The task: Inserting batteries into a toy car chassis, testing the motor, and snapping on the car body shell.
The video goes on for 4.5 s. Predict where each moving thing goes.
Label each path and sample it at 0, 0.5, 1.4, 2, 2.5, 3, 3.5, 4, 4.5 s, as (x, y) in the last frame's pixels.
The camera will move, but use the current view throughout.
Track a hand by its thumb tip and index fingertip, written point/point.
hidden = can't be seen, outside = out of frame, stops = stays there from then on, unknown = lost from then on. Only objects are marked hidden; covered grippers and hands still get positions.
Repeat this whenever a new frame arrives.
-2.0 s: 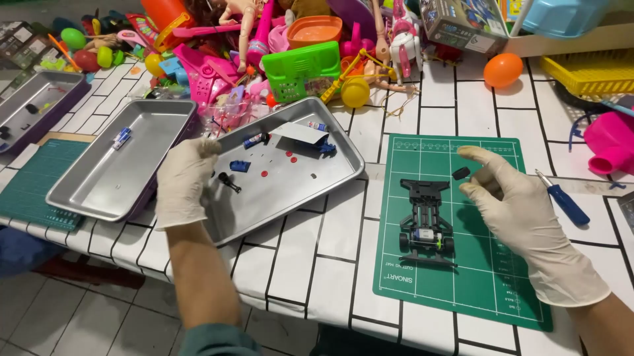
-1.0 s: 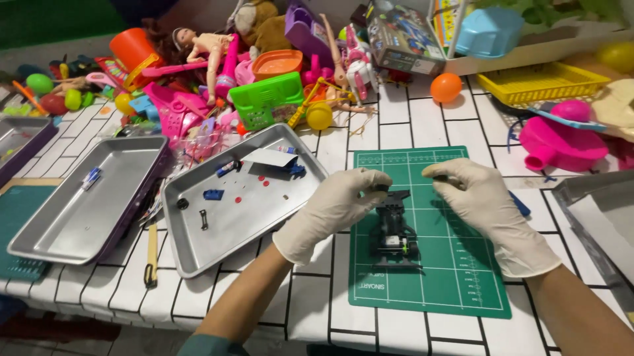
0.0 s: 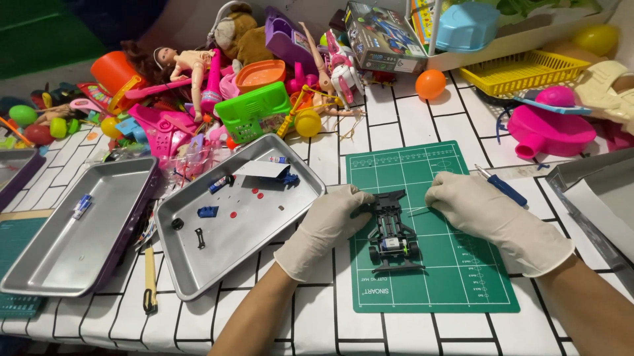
black wheel with metal axle: (424, 208) (420, 206) (413, 206) hidden hidden hidden hidden (417, 198) (415, 198)
left hand: (369, 216)/(371, 200) (372, 216)/(378, 197) (375, 216)/(376, 192) (376, 216)/(376, 191) (375, 211)/(376, 187) (376, 212)/(376, 186) (380, 211)/(379, 186) (379, 211)/(380, 197) (379, 210)/(379, 195)
right hand: (431, 203)/(429, 207) (424, 203)/(419, 200) (419, 208)/(414, 205) (420, 213)/(410, 206) (417, 211)/(407, 204) (415, 214)/(405, 202) (415, 211)/(408, 198) stops

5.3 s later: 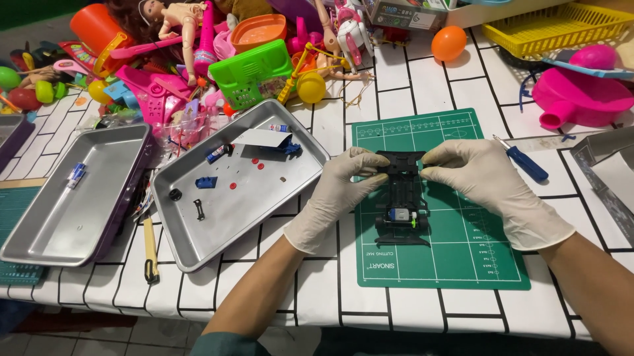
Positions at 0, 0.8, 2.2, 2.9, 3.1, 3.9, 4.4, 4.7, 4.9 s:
left hand: (386, 179)/(386, 164) (388, 175)/(383, 164) (386, 173)/(382, 159) (392, 167)/(383, 151) (391, 168)/(382, 151) (390, 172)/(387, 154) (381, 168)/(385, 151) (375, 164)/(380, 144) (378, 164)/(382, 149)

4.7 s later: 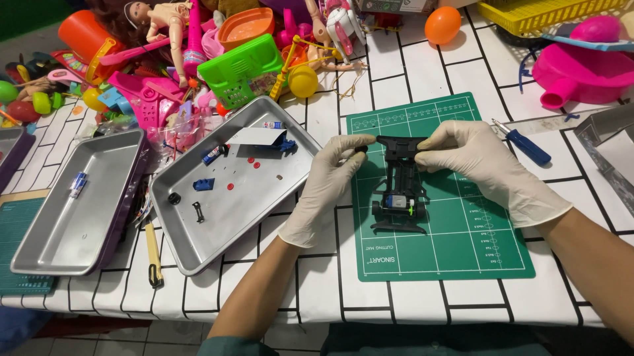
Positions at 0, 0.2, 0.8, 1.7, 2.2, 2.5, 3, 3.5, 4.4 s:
small black wheel hub: (362, 148) (367, 153) (374, 156) (377, 161) hidden hidden hidden hidden hidden
left hand: (369, 155)/(373, 135) (371, 155)/(375, 140) (375, 161)/(376, 151) (374, 162)/(373, 156) (378, 166)/(376, 156) (379, 168)/(375, 157) (382, 170)/(377, 158) stops

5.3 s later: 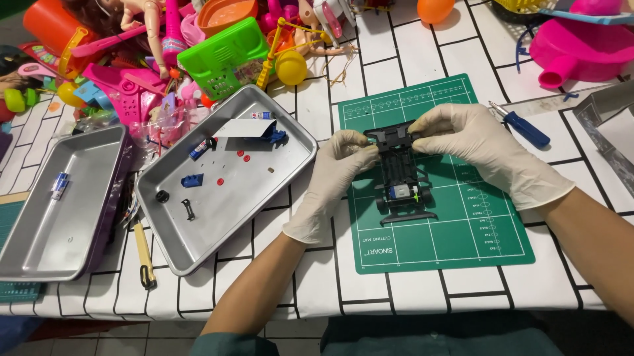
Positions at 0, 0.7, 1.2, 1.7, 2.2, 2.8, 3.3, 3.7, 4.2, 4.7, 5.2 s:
black toy car chassis: (398, 174) (401, 170) (405, 182) (406, 183) (412, 175) (415, 176) (417, 178) stops
black rubber tire: (211, 143) (211, 143) (211, 143) (280, 143) (375, 143) (378, 148) (382, 151) (383, 152) stops
left hand: (380, 151)/(366, 140) (375, 151)/(364, 128) (293, 125)/(284, 112) (211, 143)/(212, 138) (375, 142)/(383, 119) (377, 151)/(381, 135) (384, 159)/(379, 142) (387, 164)/(379, 146) (389, 162)/(383, 151) stops
right hand: (412, 150)/(411, 127) (415, 139)/(420, 113) (413, 158)/(402, 134) (413, 157)/(403, 138) (413, 146)/(406, 117) (410, 151)/(403, 120) (407, 153)/(401, 122) (410, 152)/(401, 124) (410, 136)/(399, 126) (405, 144)/(398, 127) (404, 144)/(398, 127)

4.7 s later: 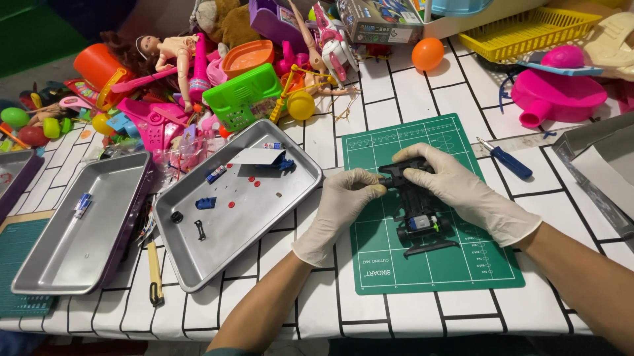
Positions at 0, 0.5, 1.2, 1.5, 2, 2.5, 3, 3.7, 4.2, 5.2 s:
left hand: (388, 189)/(382, 181) (387, 188)/(383, 181) (395, 186)/(387, 177) (391, 185)/(386, 178) (392, 186)/(386, 179) (390, 181)/(385, 177) (393, 182)/(386, 180) (390, 182)/(380, 167) stops
right hand: (400, 173)/(394, 158) (400, 173)/(394, 158) (391, 189)/(397, 161) (391, 188)/(397, 162) (390, 185)/(398, 160) (389, 182)/(401, 158) (391, 179)/(401, 155) (393, 187)/(397, 155) stops

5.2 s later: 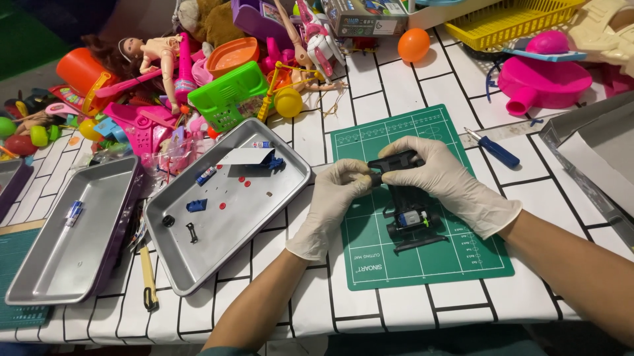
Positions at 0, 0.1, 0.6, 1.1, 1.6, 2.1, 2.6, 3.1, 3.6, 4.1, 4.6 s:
left hand: (375, 176)/(370, 167) (376, 178)/(367, 167) (379, 177)/(370, 166) (382, 179)/(372, 165) (380, 181)/(370, 166) (382, 178)/(370, 164) (382, 184)/(369, 169) (383, 185)/(370, 168) (381, 185)/(371, 170) (379, 186)/(372, 172) (386, 187)/(377, 166)

